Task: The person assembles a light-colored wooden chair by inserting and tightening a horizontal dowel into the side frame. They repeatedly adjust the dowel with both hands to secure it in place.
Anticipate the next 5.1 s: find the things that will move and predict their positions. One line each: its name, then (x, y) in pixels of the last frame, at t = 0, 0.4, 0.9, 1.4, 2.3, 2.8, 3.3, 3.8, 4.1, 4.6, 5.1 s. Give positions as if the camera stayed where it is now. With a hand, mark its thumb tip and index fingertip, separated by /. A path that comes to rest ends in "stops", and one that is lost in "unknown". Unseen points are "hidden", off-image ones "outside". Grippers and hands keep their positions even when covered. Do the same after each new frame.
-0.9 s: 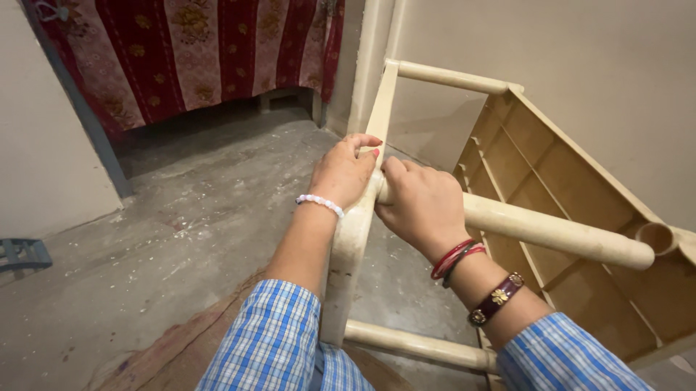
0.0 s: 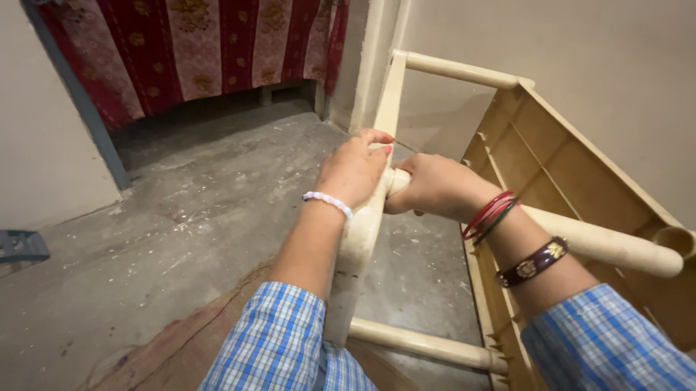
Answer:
cream tubular dowel: (535, 223) (532, 230) (520, 234) (518, 227) (522, 227) (529, 227) (504, 225) (510, 223) (517, 209) (524, 205) (534, 204)
cream furniture frame with two panels: (522, 176) (535, 176) (537, 181) (533, 179) (530, 179) (537, 181) (548, 187) (554, 186) (566, 178) (566, 174) (558, 176)
left hand: (387, 150)/(386, 141) (391, 149)/(390, 139) (395, 151)/(392, 141) (391, 149)/(395, 143) (390, 146)/(389, 137) (386, 146)/(383, 146) (551, 271)/(554, 231) (527, 246)/(552, 228) (533, 235)/(567, 203) (543, 230)/(575, 198) (482, 173)/(474, 147)
right hand: (385, 209)/(398, 201) (387, 203)/(399, 182) (394, 193)/(410, 183) (386, 206)/(392, 203) (389, 185)/(398, 165) (450, 236)/(452, 198) outside/(675, 230) outside/(689, 238) outside outside (661, 224)/(668, 204)

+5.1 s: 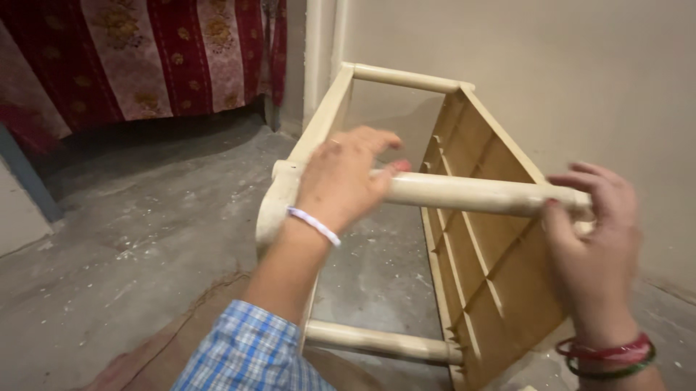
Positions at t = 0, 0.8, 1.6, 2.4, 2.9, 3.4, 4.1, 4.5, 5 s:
cream furniture frame with two panels: (465, 165) (440, 159) (444, 160) (448, 160) (449, 159) (448, 158) (448, 161) (443, 159) (440, 157)
left hand: (399, 168)/(392, 144) (303, 149)/(300, 137) (305, 149)/(305, 139) stops
right hand: (547, 199)/(551, 182) (309, 204)/(319, 175) (312, 192)/(322, 163) (317, 196)/(325, 174) (316, 193)/(322, 162) (311, 208)/(324, 192) (329, 185)/(327, 167) (310, 196)/(330, 174) (305, 206)/(321, 188)

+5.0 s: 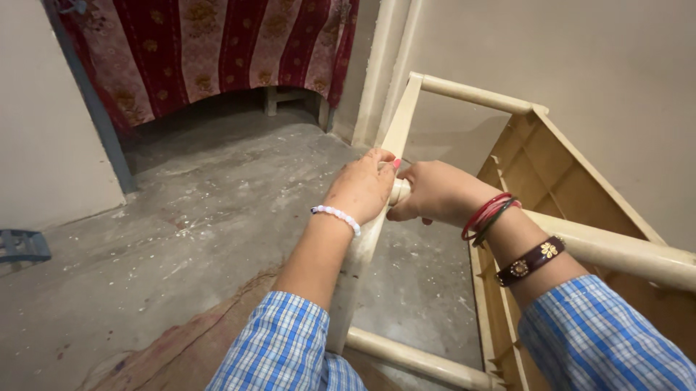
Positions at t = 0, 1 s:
cream tubular dowel: (546, 231) (565, 247)
right hand: (387, 220)/(400, 204) (417, 229)/(419, 190)

